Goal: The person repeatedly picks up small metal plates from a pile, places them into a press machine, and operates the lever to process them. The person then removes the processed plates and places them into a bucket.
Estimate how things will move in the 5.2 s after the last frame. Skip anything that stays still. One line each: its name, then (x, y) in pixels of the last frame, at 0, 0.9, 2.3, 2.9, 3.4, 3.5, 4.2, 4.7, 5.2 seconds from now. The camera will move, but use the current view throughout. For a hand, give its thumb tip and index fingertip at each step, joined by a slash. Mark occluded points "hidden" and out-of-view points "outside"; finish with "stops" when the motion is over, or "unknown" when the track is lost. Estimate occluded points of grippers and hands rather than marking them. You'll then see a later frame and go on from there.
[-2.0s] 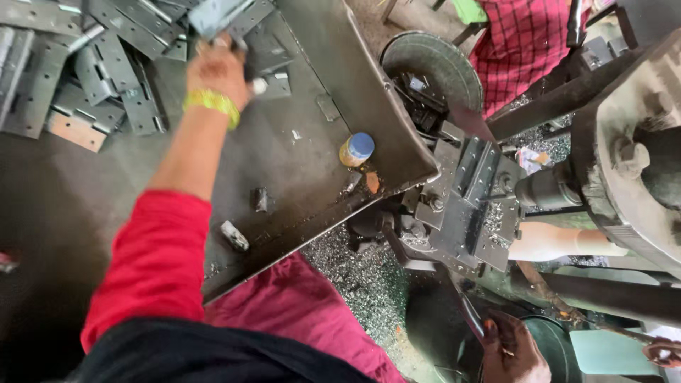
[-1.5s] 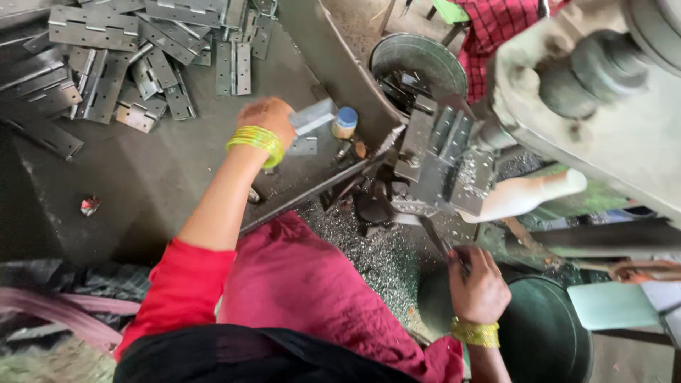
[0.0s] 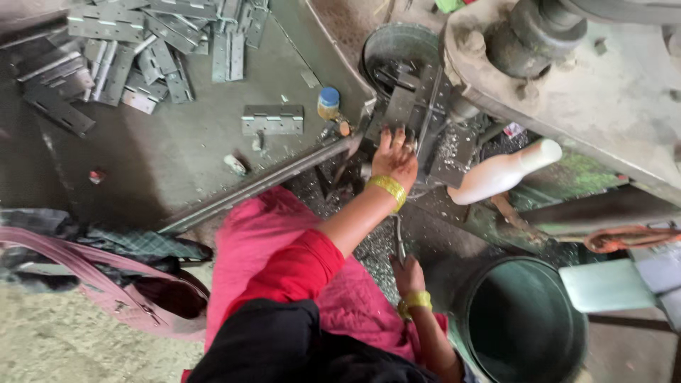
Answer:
steel hinge plate: (419, 136) (422, 113) (423, 130) (424, 121) (422, 124) (415, 121) (421, 103) stops
bent metal press lever: (399, 240) (407, 235) (415, 227) (400, 229) (399, 234) (396, 231) (391, 239) (410, 242) (410, 242)
left hand: (403, 162)/(400, 155) (408, 143)/(409, 127) (428, 148)/(423, 143) (405, 143)/(405, 128) (408, 149)/(409, 132) (404, 151)/(405, 134) (412, 118)/(405, 95) (259, 126)/(243, 103) (280, 140)/(262, 105)
right hand: (388, 251)/(399, 260) (399, 256)/(408, 265) (410, 231)/(422, 222) (392, 246)/(401, 252) (390, 246)/(399, 249) (392, 246)/(404, 251) (388, 248)/(398, 248) (433, 237)/(440, 228) (433, 232)/(437, 228)

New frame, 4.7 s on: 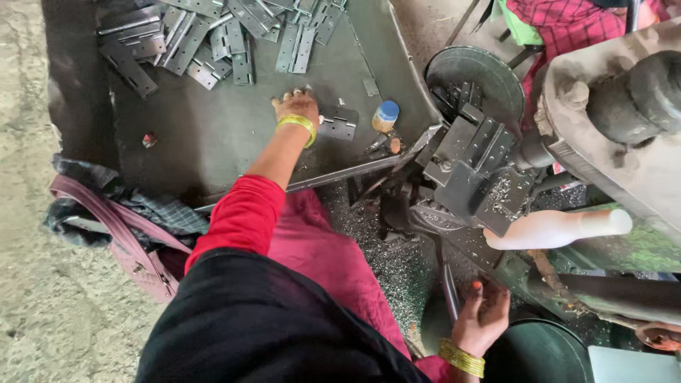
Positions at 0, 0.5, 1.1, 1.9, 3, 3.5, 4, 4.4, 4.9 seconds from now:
steel hinge plate: (332, 123) (343, 124) (347, 114) (497, 194) (499, 154) (517, 135) (492, 161) (472, 180) (483, 170)
bent metal press lever: (449, 289) (449, 289) (449, 289) (447, 254) (428, 262) (433, 259) (452, 261) (447, 262) (432, 264)
left hand: (318, 120)/(307, 92) (335, 138)/(325, 99) (327, 119)/(305, 110) (451, 196)/(459, 184) (471, 177)/(478, 158) (485, 158)/(490, 139) (511, 200)/(524, 192) (446, 207)/(444, 197) (463, 183)/(464, 164)
right hand: (478, 284)/(486, 276) (479, 278)/(482, 275) (478, 276)/(482, 273) (448, 269)/(454, 260) (420, 273)/(429, 280) (417, 276)/(426, 280) (445, 263)/(458, 257) (437, 264)/(456, 260) (422, 272)/(432, 281)

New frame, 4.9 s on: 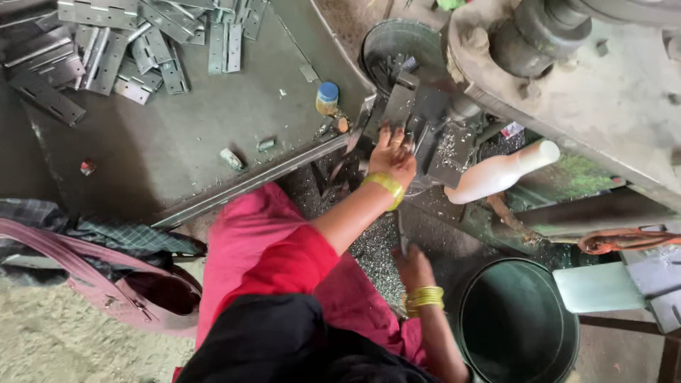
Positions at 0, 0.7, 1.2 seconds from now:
steel hinge plate: (419, 136) (433, 116) (442, 120)
left hand: (408, 153)/(407, 136) (413, 140)/(413, 122) (412, 145)/(414, 124)

